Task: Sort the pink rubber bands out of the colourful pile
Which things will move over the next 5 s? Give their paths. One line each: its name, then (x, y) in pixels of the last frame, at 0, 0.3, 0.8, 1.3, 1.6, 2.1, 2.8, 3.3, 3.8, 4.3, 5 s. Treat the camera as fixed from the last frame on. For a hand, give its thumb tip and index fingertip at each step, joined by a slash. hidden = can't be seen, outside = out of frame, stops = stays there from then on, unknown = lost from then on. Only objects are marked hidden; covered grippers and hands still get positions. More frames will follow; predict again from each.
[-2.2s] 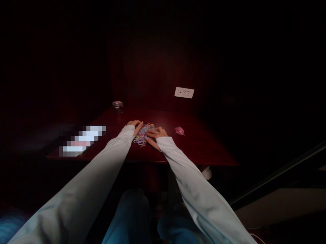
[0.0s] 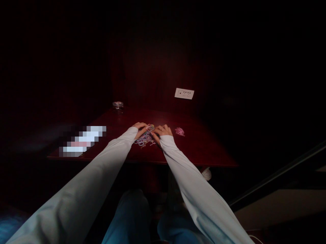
pink rubber band: hidden hidden hidden hidden hidden (152, 132) (155, 130) (181, 129) hidden hidden hidden
left hand: (148, 127)/(148, 130) (149, 128)/(147, 132) (148, 128)/(145, 132) (141, 120)/(140, 126) (141, 121)/(140, 126) (145, 123)/(144, 129) (146, 126)/(145, 130) (145, 127)/(145, 129) (139, 121)/(140, 124) (133, 119)/(136, 124) (127, 111)/(135, 119)
right hand: (150, 133)/(150, 132) (150, 133)/(150, 133) (150, 133)/(150, 134) (151, 133)/(151, 135) (150, 133)/(151, 134) (151, 132)/(151, 131) (155, 130)/(154, 130) (183, 128)/(183, 130) (170, 128)/(171, 128) (146, 135)/(150, 127) (145, 138)/(150, 124)

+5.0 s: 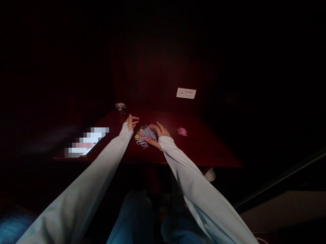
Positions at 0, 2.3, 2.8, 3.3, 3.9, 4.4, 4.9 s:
pile of colourful rubber bands: (146, 135) (149, 133) (152, 133) stops
left hand: (129, 112)/(137, 119) (142, 122)/(142, 127) (145, 129)/(148, 128) (145, 135)/(146, 131) (146, 132)/(147, 130) stops
right hand: (148, 139)/(152, 125) (154, 128)/(155, 128) (156, 126)/(155, 126) (155, 129)/(155, 125) (156, 125)/(153, 125) (159, 129)/(156, 128) (156, 140)/(156, 130)

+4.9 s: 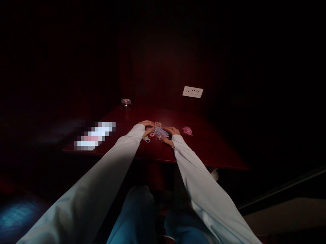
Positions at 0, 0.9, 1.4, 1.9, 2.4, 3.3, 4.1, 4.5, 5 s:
pink rubber band: hidden hidden hidden hidden hidden hidden (159, 125) (163, 126) (167, 123)
left hand: (153, 128)/(154, 127) (158, 133)/(159, 131) (158, 134)/(158, 129) (158, 131)/(158, 127) (159, 132)/(159, 129) (156, 119)/(155, 121) (159, 125)/(159, 126) (158, 126)/(159, 126) (156, 125)/(155, 130)
right hand: (162, 138)/(162, 128) (163, 135)/(163, 129) (160, 131)/(160, 131) (161, 130)/(160, 134) (160, 130)/(159, 134) (164, 131)/(163, 125) (160, 123)/(158, 131) (165, 120)/(162, 129) (171, 119)/(165, 127)

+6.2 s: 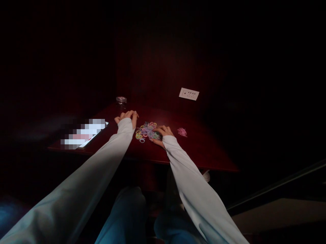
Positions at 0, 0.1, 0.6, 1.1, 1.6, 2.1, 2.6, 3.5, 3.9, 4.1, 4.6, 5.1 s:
left hand: (136, 113)/(138, 118) (137, 113)/(139, 119) (140, 116)/(140, 122) (151, 137)/(150, 136) (151, 139)/(151, 135) (152, 135)/(151, 135) (152, 130)/(152, 132) (151, 127)/(152, 126) (144, 118)/(149, 119) (152, 127)/(155, 133) (152, 127)/(154, 134) (152, 132)/(153, 135)
right hand: (152, 136)/(153, 130) (151, 136)/(152, 132) (159, 128)/(159, 129) (160, 127)/(158, 126) (159, 132)/(155, 134) (158, 133)/(155, 135) (158, 133)/(154, 134) (152, 135)/(152, 133) (155, 138)/(153, 135) (158, 135)/(157, 136) stops

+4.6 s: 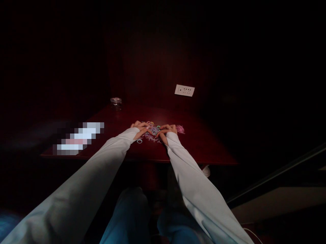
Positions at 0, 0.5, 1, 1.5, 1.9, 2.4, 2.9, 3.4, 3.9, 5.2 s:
pink rubber band: hidden hidden hidden hidden (153, 127) (174, 117) (194, 126) hidden hidden hidden
pink rubber band: hidden hidden hidden hidden hidden hidden hidden hidden (155, 134) (181, 128)
left hand: (149, 126)/(152, 133) (149, 131)/(151, 134) (149, 132)/(151, 133) (151, 132)/(151, 133) (151, 131)/(150, 132) (151, 130)/(151, 129) (148, 127)/(148, 129) (149, 129)/(150, 129) (149, 130)/(149, 131) (140, 118)/(142, 122)
right hand: (159, 133)/(155, 136) (156, 134)/(155, 134) (152, 137)/(152, 135) (151, 132)/(152, 132) (153, 128)/(152, 127) (175, 119)/(173, 121) (201, 122)/(192, 125) (156, 135)/(156, 134) (152, 134)/(154, 134) (183, 126)/(182, 129)

